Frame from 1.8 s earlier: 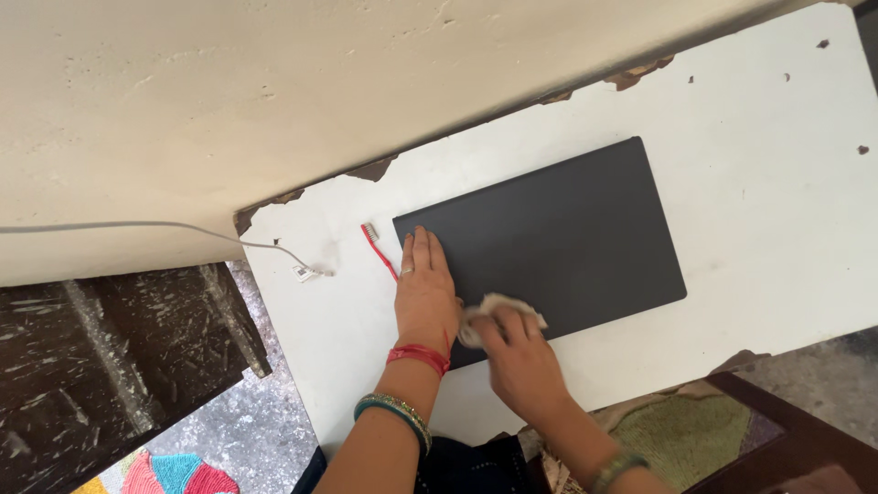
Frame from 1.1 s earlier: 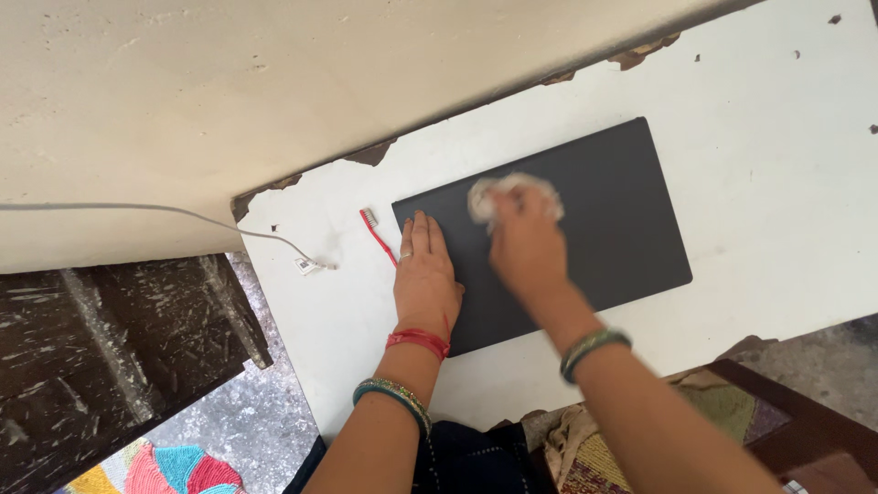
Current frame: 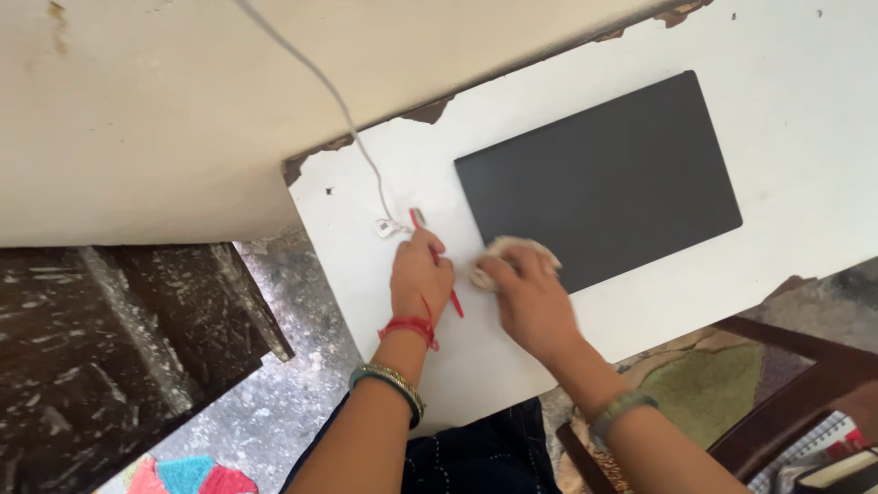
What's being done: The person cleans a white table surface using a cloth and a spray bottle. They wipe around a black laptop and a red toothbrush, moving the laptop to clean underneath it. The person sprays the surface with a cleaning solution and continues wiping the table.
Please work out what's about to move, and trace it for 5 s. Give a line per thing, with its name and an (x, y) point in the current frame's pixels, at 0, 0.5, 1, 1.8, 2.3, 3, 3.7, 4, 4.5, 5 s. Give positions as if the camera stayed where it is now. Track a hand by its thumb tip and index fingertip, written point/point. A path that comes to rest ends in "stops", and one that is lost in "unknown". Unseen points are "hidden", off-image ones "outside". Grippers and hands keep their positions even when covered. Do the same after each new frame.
crumpled beige cloth: (510, 259) (628, 246) (655, 220) (534, 186) (720, 167) (578, 152) (555, 246) (582, 148) (521, 212) (468, 228)
red toothbrush: (438, 262) (444, 279) (450, 270) (451, 274) (456, 271) (463, 268) (457, 269) (457, 273) (452, 277) (411, 279)
left hand: (441, 263)/(436, 250) (451, 281)/(441, 265) (455, 283)/(449, 258) (462, 284)/(453, 252) (461, 276)/(458, 251) (465, 277)/(463, 250) (468, 278)/(454, 238) (469, 280)/(454, 242) (465, 285)/(453, 249) (423, 280)/(418, 259)
right hand: (504, 289)/(481, 262) (621, 264)/(637, 228) (652, 239)/(661, 205) (529, 216)/(511, 190) (710, 180)/(736, 147) (572, 178)/(570, 141) (541, 274)/(541, 242) (578, 170)/(571, 139) (519, 247)/(502, 216) (474, 253)/(486, 215)

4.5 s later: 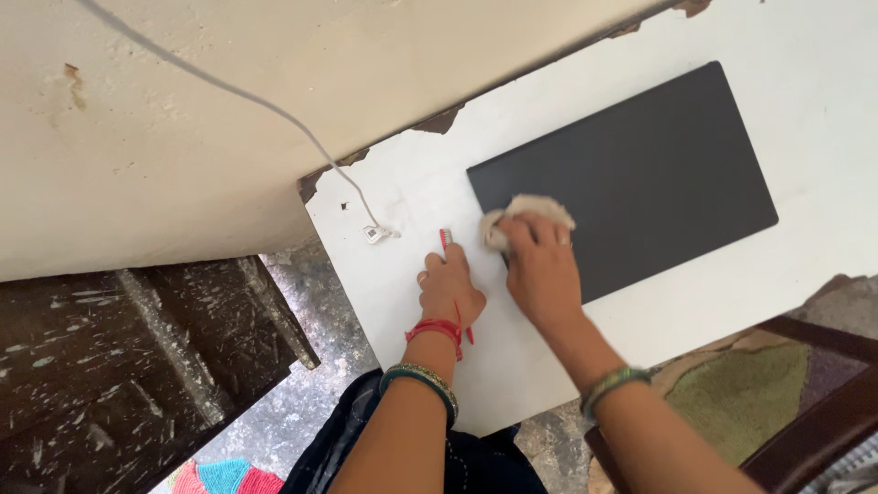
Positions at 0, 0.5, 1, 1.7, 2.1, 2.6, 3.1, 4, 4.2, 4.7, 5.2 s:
crumpled beige cloth: (523, 220) (469, 237) (387, 163) (510, 410) (365, 315) (355, 205) (476, 436) (618, 434) (544, 379) (628, 309) (614, 320)
red toothbrush: (457, 285) (424, 287) (331, 248) (437, 244) stops
left hand: (471, 293)/(460, 257) (429, 288)/(424, 268) (331, 259)/(332, 242) (423, 253)/(437, 232) (336, 261)/(342, 234) (310, 240)/(315, 200) (314, 250)/(316, 201) (350, 296)/(318, 221) (409, 313)/(400, 252) (498, 358)/(498, 328) (506, 367)/(505, 338)
right hand: (521, 255)/(503, 224) (474, 261)/(486, 224) (394, 204)/(370, 181) (506, 433)/(507, 413) (377, 337)/(366, 306) (351, 242)/(327, 212) (475, 453)/(458, 436) (594, 446)/(619, 430) (541, 394)/(555, 382) (619, 337)/(613, 311) (626, 357)/(603, 342)

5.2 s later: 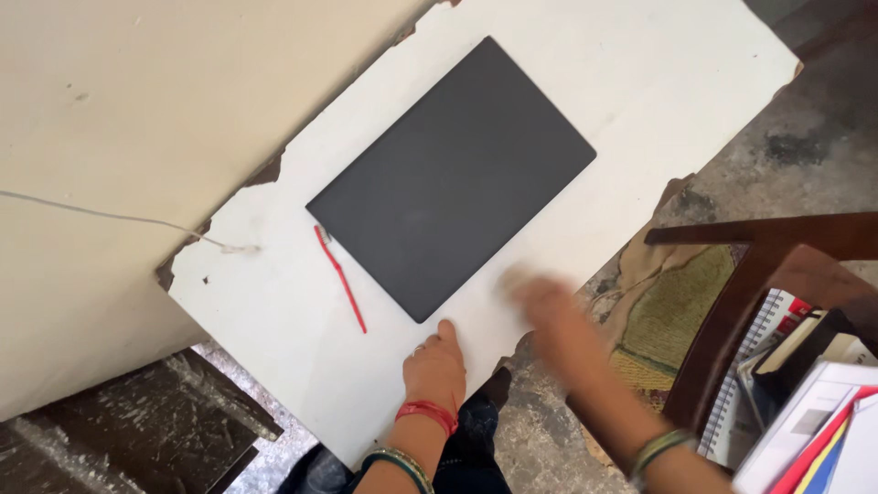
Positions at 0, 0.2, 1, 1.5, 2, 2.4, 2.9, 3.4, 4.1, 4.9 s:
crumpled beige cloth: (519, 285) (476, 314) (489, 319) (648, 177) (652, 171) (662, 175) (664, 160) (668, 154) (672, 157) (751, 105)
left hand: (457, 367)/(445, 342) (465, 367)/(443, 341) (459, 371)/(442, 339) (456, 368)/(439, 341) (489, 350)/(466, 325) (609, 199)/(616, 130) (586, 173)/(587, 115) (592, 175)/(590, 124) (596, 167)/(597, 122) (597, 171)/(600, 117)
right hand: (542, 313)/(518, 310) (506, 339)/(472, 322) (523, 347)/(483, 327) (640, 198)/(631, 198) (651, 197)/(645, 170) (658, 197)/(657, 171) (659, 184)/(657, 160) (663, 179)/(662, 152) (667, 179)/(667, 151) (735, 127)/(730, 109)

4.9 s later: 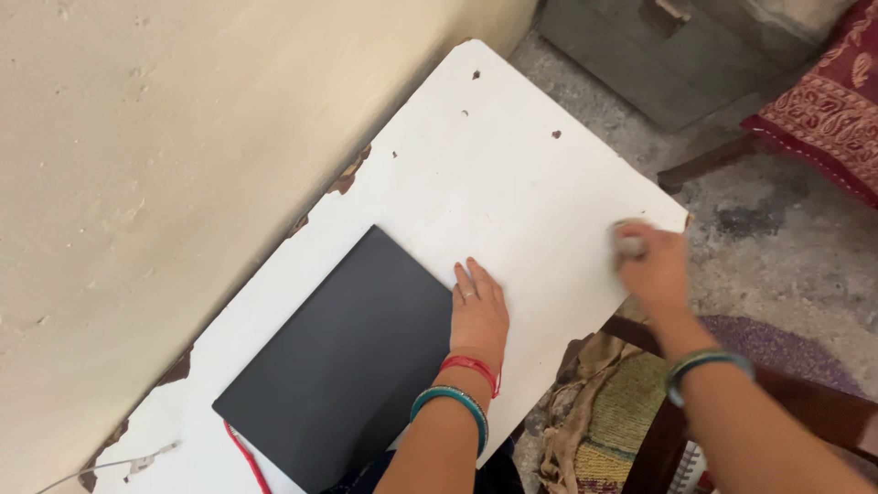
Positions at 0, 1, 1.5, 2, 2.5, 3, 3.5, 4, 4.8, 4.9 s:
crumpled beige cloth: (630, 240) (557, 213) (609, 169) (469, 186) (559, 118) (445, 163) (556, 115) (400, 166) (562, 105) (584, 110)
left hand: (488, 322)/(483, 267) (447, 320)/(406, 247) (453, 290)/(396, 230) (453, 270)/(379, 219) (447, 273)/(377, 219) (447, 272)/(378, 217) (446, 270)/(374, 217) (450, 270)/(377, 216) (457, 221)/(409, 150) (456, 220)/(409, 150)
right hand: (618, 262)/(611, 242) (555, 235)/(551, 210) (597, 182)/(606, 162) (488, 210)/(466, 194) (557, 146)/(551, 122) (470, 187)/(446, 174) (559, 135)/(552, 112) (426, 190)/(399, 178) (565, 124)/(557, 102) (577, 127)/(573, 105)

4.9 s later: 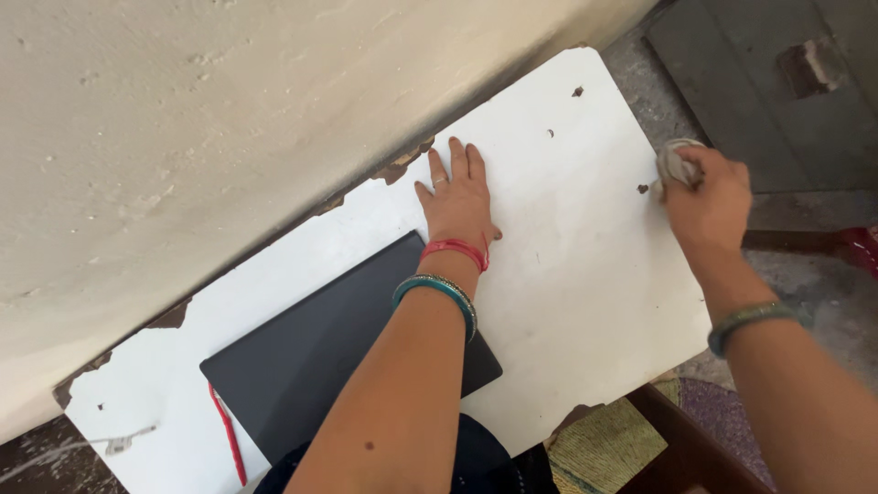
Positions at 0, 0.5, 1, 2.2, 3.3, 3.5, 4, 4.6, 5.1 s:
crumpled beige cloth: (679, 163) (537, 179) (726, 220) (717, 294) (672, 281) (612, 245) (556, 123) (505, 128) (503, 124)
left hand: (495, 238)/(467, 144) (496, 236)/(469, 143) (495, 238)/(467, 144) (496, 237)/(465, 144) (497, 239)/(464, 145) (496, 240)/(463, 146) (496, 239)/(464, 145) (492, 233)/(463, 140) (408, 226)/(363, 187)
right hand: (662, 179)/(668, 153) (545, 216)/(533, 188) (700, 233)/(717, 213) (693, 305)/(722, 286) (649, 289)/(682, 268) (593, 266)/(616, 236) (541, 153)/(547, 114) (499, 160)/(492, 121) (499, 154)/(496, 115)

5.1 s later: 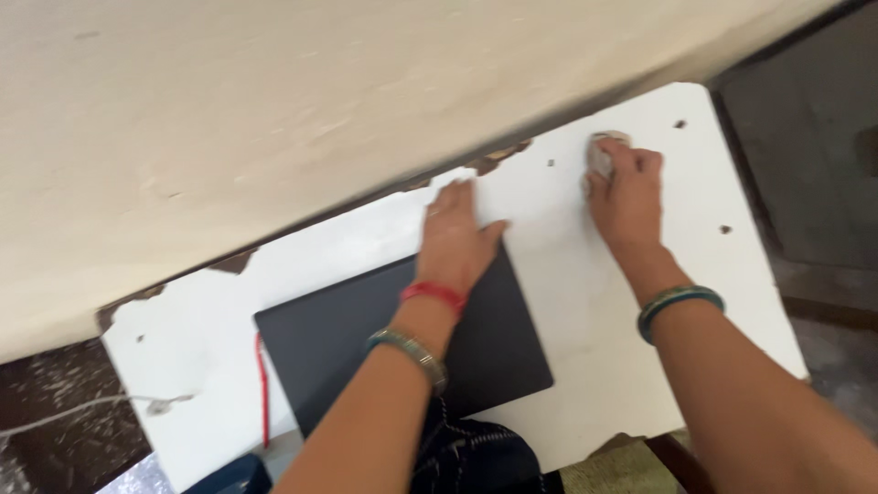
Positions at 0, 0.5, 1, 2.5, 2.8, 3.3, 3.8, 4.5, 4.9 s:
crumpled beige cloth: (605, 154) (388, 203) (326, 240) (764, 223) (534, 180) (669, 316) (422, 365) (567, 315) (323, 371)
left hand: (499, 227)/(465, 183) (261, 301)/(223, 282) (277, 303)/(243, 274) (423, 240)/(393, 209) (464, 259)/(397, 211) (464, 260)/(397, 207) (331, 342)/(307, 283) (315, 358)/(298, 294) (282, 313)/(289, 294)
right hand: (593, 181)/(601, 144) (393, 225)/(386, 198) (340, 264)/(315, 243) (753, 244)/(757, 208) (544, 209)/(523, 184) (658, 335)/(664, 303) (428, 400)/(413, 379) (558, 334)/(567, 304) (345, 413)/(311, 387)

